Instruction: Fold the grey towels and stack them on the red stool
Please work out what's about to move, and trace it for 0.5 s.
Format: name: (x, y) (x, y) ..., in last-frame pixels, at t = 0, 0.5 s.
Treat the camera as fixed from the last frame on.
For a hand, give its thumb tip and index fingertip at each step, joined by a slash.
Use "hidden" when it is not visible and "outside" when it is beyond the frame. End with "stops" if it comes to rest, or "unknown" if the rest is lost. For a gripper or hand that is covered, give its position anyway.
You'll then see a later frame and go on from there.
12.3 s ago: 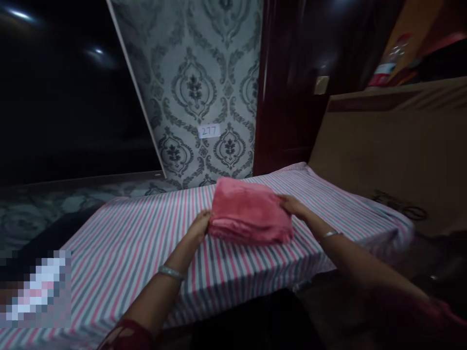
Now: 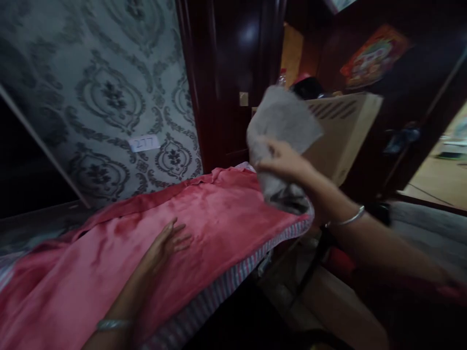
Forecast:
plain grey towel: (281, 144) (207, 225)
left hand: (174, 225)/(177, 218) (183, 231)/(177, 227)
right hand: (254, 168)/(250, 149) (234, 209)/(232, 207)

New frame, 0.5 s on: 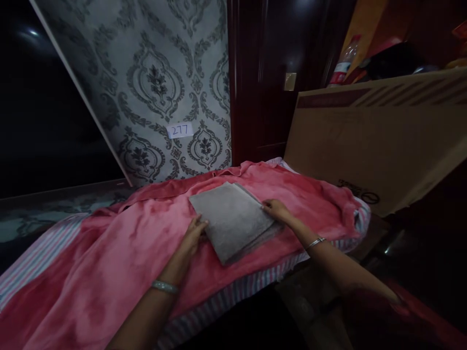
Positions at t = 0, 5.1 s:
plain grey towel: (233, 219) (210, 233)
left hand: (209, 221)/(204, 215) (199, 212)/(207, 209)
right hand: (263, 207)/(261, 204) (354, 125)/(360, 108)

